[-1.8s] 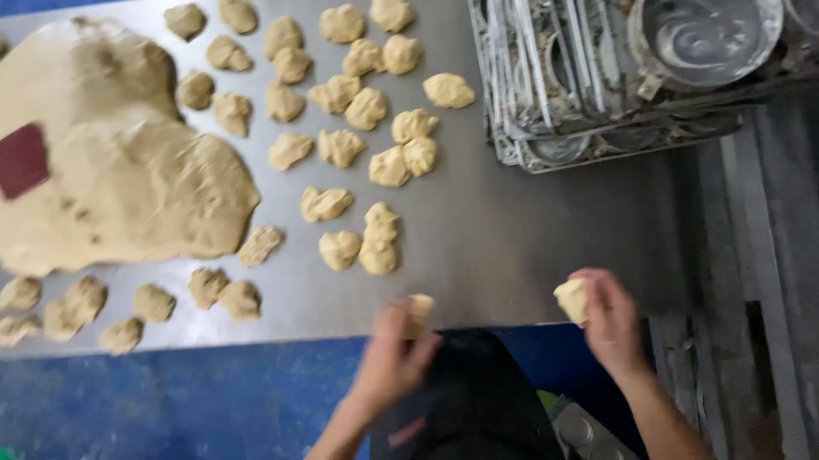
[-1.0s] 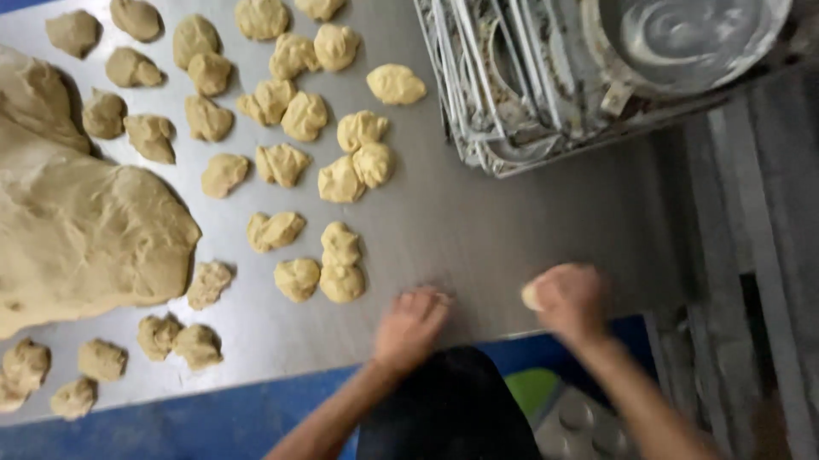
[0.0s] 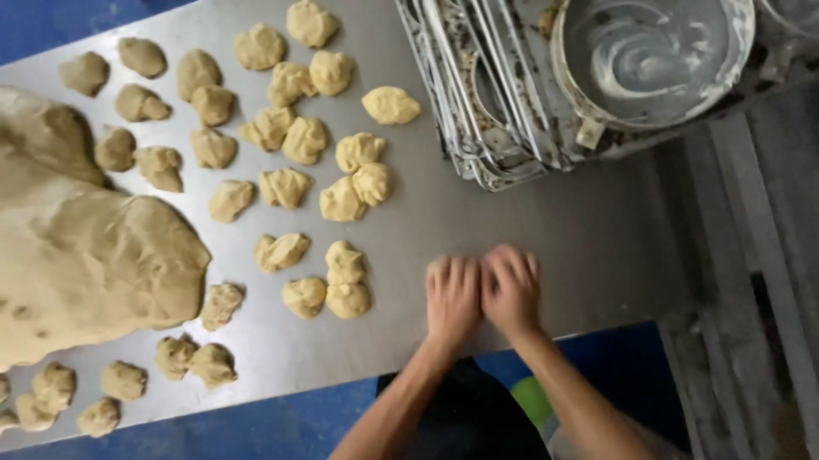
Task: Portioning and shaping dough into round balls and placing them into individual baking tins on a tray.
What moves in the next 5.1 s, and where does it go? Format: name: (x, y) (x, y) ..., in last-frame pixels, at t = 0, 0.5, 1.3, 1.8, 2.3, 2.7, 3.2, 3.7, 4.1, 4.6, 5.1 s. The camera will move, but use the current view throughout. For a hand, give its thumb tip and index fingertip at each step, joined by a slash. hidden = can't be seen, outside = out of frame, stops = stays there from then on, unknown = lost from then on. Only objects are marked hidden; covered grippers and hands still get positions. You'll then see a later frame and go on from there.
small dough piece: (453, 284) (430, 296) (421, 271) (463, 274) (430, 291) (424, 287) (441, 264) (444, 278) (461, 289) (485, 299) (524, 235)
small dough piece: (509, 279) (562, 296) (563, 258) (522, 273) (538, 292) (553, 296) (550, 270) (559, 276) outside outside outside
left hand: (476, 283)/(472, 261) (451, 297)/(443, 286) (455, 276)/(445, 260) (483, 277)/(478, 252) (449, 304)/(456, 285) (448, 296)/(449, 277) (441, 295)/(419, 263) (452, 273)/(449, 264) (478, 287)/(470, 270) (503, 294)/(496, 271) (680, 82)/(710, 8)
right hand: (486, 269)/(491, 263) (540, 291)/(551, 287) (537, 253)/(549, 244) (499, 270)/(512, 254) (525, 291)/(532, 276) (539, 282)/(546, 275) (528, 275)/(564, 245) (545, 276)/(557, 256) outside outside (778, 259)/(785, 211)

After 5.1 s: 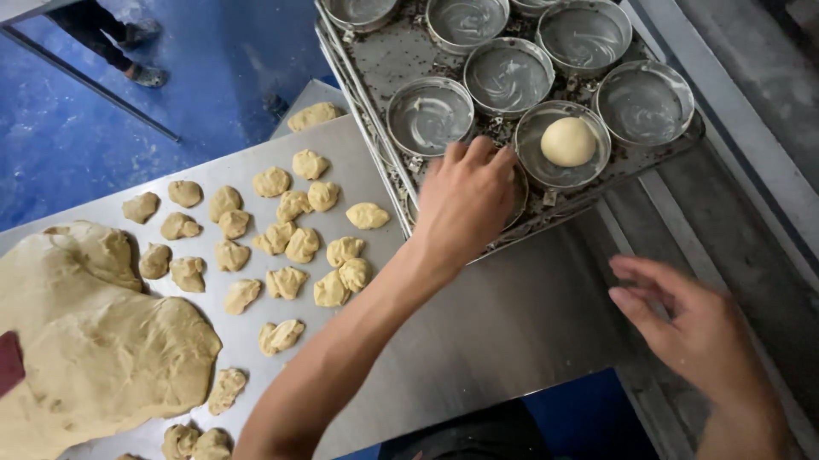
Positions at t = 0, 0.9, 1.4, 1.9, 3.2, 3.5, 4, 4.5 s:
small dough piece: (443, 291) (481, 168) (472, 174) stops
small dough piece: (333, 366) (333, 366) (333, 366) (333, 366) (362, 424) (393, 339) (419, 355) (376, 386)
small dough piece: (330, 333) (330, 333) (330, 333) (330, 333) (358, 341) (476, 319) (458, 323) (481, 346)
right hand: (617, 299)/(620, 264) (483, 188)/(483, 149) (471, 191)/(474, 151) (486, 172)/(489, 124) (355, 349)/(358, 328) (457, 322)/(458, 313) (443, 309)/(447, 298) (464, 313)/(475, 301)

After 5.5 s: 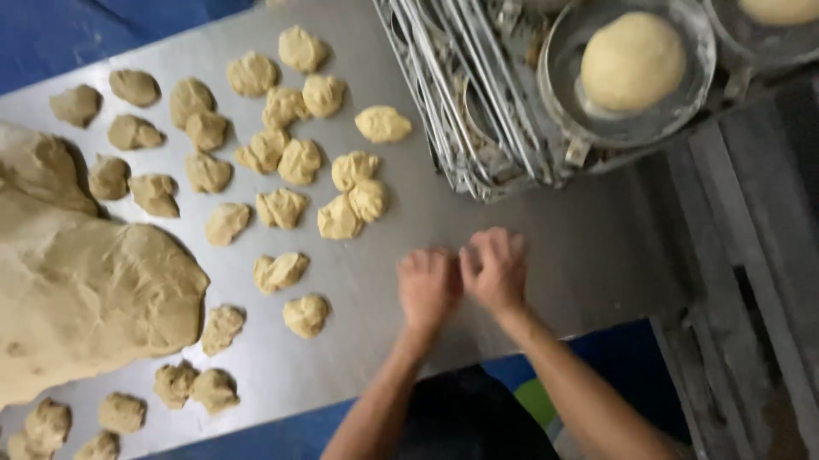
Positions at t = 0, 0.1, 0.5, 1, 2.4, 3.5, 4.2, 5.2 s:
small dough piece: (632, 61) (632, 61) (632, 61) (632, 61) (632, 61) hidden (445, 285) (392, 259)
small dough piece: (430, 275) (427, 317) (416, 310) (387, 275) (407, 199) outside stops
small dough piece: (491, 258) (506, 298) (510, 292) (526, 254) outside outside stops
left hand: (446, 285)/(440, 261) (437, 315)/(439, 287) (432, 307)/(428, 284) (423, 274)/(413, 261) (432, 214)/(424, 179) (594, 124)/(628, 72) (456, 293)/(453, 271) (429, 261)/(412, 242)
right hand: (476, 261)/(484, 249) (487, 286)/(492, 278) (489, 291)/(492, 280) (499, 253)/(507, 244) outside (791, 67)/outside (542, 261)/(548, 258) (526, 256)/(530, 253)

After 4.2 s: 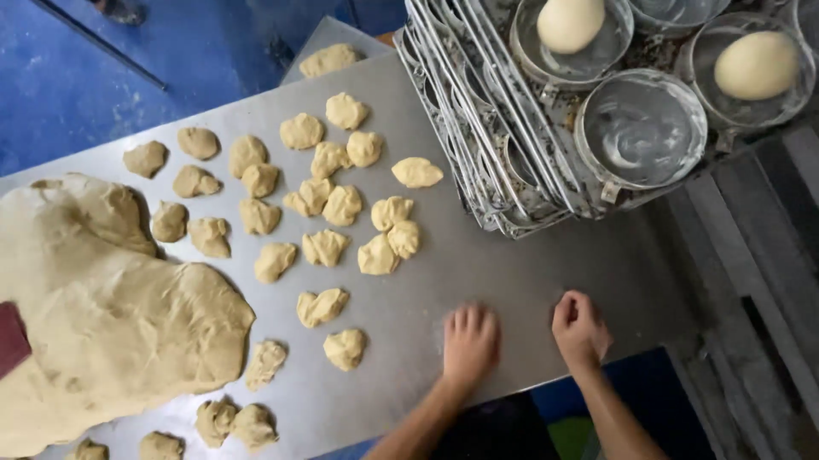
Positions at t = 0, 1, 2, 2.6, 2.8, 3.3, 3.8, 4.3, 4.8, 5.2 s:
small dough piece: (471, 332) (424, 308) (458, 340) (421, 307) (449, 339) (438, 316) (447, 327) (520, 255) (634, 141) (634, 141)
small dough piece: (344, 349) (344, 349) (344, 349) (344, 349) (344, 349) (344, 349) (344, 349) (344, 349) (344, 349) (343, 367)
small dough piece: (321, 305) (321, 305) (321, 305) (321, 305) (321, 305) (321, 305) (321, 305) (321, 305) (321, 305) (305, 320)
left hand: (482, 340)/(480, 319) (458, 309)/(442, 290) (473, 321)/(462, 309) (450, 304)/(439, 293) (462, 325)/(456, 313) (431, 362)/(404, 341) (466, 344)/(472, 316) (633, 202)/(654, 131) (348, 361)/(316, 348) (346, 379)/(343, 361)
right hand: (560, 311)/(566, 307) (548, 305)/(550, 303) (545, 307)/(548, 306) (546, 307)/(549, 306) (547, 305)/(548, 306) (551, 303)/(554, 303) (546, 303)/(551, 302) (540, 320)/(544, 320) (388, 307)/(379, 287) (316, 326)/(312, 307)

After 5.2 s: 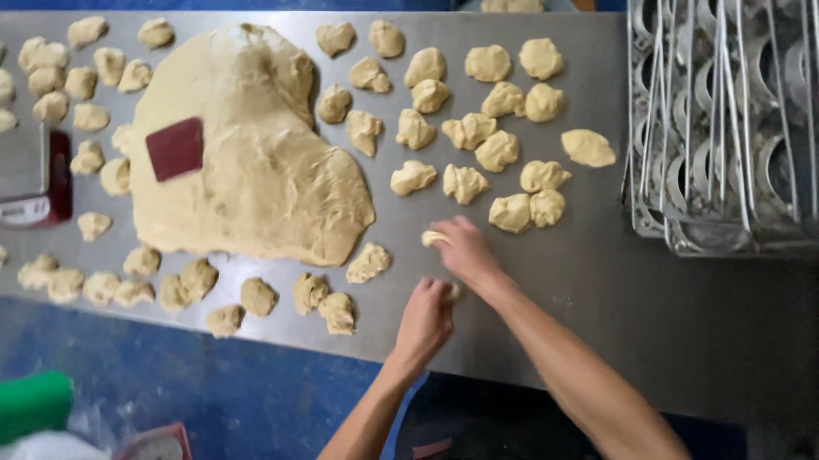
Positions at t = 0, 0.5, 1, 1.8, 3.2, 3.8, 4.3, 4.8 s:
small dough piece: (448, 294) (487, 281) (454, 305) (453, 303) (490, 288) (473, 258) (495, 281) (485, 257)
small dough piece: (439, 238) (548, 285) (550, 301) (568, 311) (545, 293) (583, 273) (547, 292) (578, 275)
left hand: (445, 306)/(447, 290) (501, 303)/(505, 275) (468, 317)/(475, 292) (480, 300)/(481, 277) (506, 302)/(508, 281) (495, 276)/(491, 255) (513, 290)/(522, 270) (498, 284)/(488, 239)
right hand: (438, 248)/(437, 230) (527, 287)/(537, 279) (530, 292)/(535, 284) (554, 299)/(565, 291) (532, 291)/(540, 284) (552, 273)/(561, 268) (524, 289)/(532, 272) (550, 288)/(591, 260)

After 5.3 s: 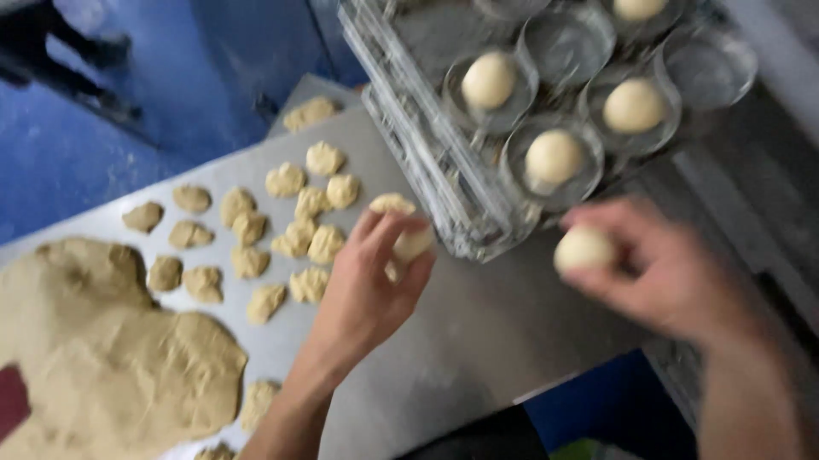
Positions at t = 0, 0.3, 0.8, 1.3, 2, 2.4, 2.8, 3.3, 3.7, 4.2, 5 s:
small dough piece: (409, 241) (486, 151) (588, 29) hidden hidden hidden hidden hidden hidden hidden hidden
small dough piece: (586, 253) (717, 59) hidden hidden hidden hidden hidden hidden hidden hidden hidden
small dough piece: (356, 279) (356, 279) (356, 279) (349, 312) (337, 339) (345, 341) (343, 336) (375, 340) (380, 341) (368, 377) (364, 372)
small dough piece: (381, 262) (381, 262) (381, 262) (408, 290) (462, 297) (461, 317) (468, 296) (430, 312) (429, 328) (443, 357) (451, 349)
left hand: (429, 257)/(426, 224) (582, 46)/(603, 3) (347, 214)/(335, 199) (337, 316)/(330, 309) (364, 347)/(345, 324) (374, 342)/(361, 325) (376, 342)/(363, 320) (396, 350)/(390, 330) (399, 343)/(389, 323) (393, 378)/(388, 355) (390, 376)/(384, 352)
right hand: (571, 274)/(570, 229) (687, 81)/(707, 36) (575, 338)/(535, 292) (416, 292)/(418, 276) (450, 306)/(458, 305) (441, 303)/(449, 302) (446, 302)/(456, 290) (415, 320)/(423, 310) (417, 324)/(423, 318) (428, 342)/(431, 333) (434, 346)/(433, 336)

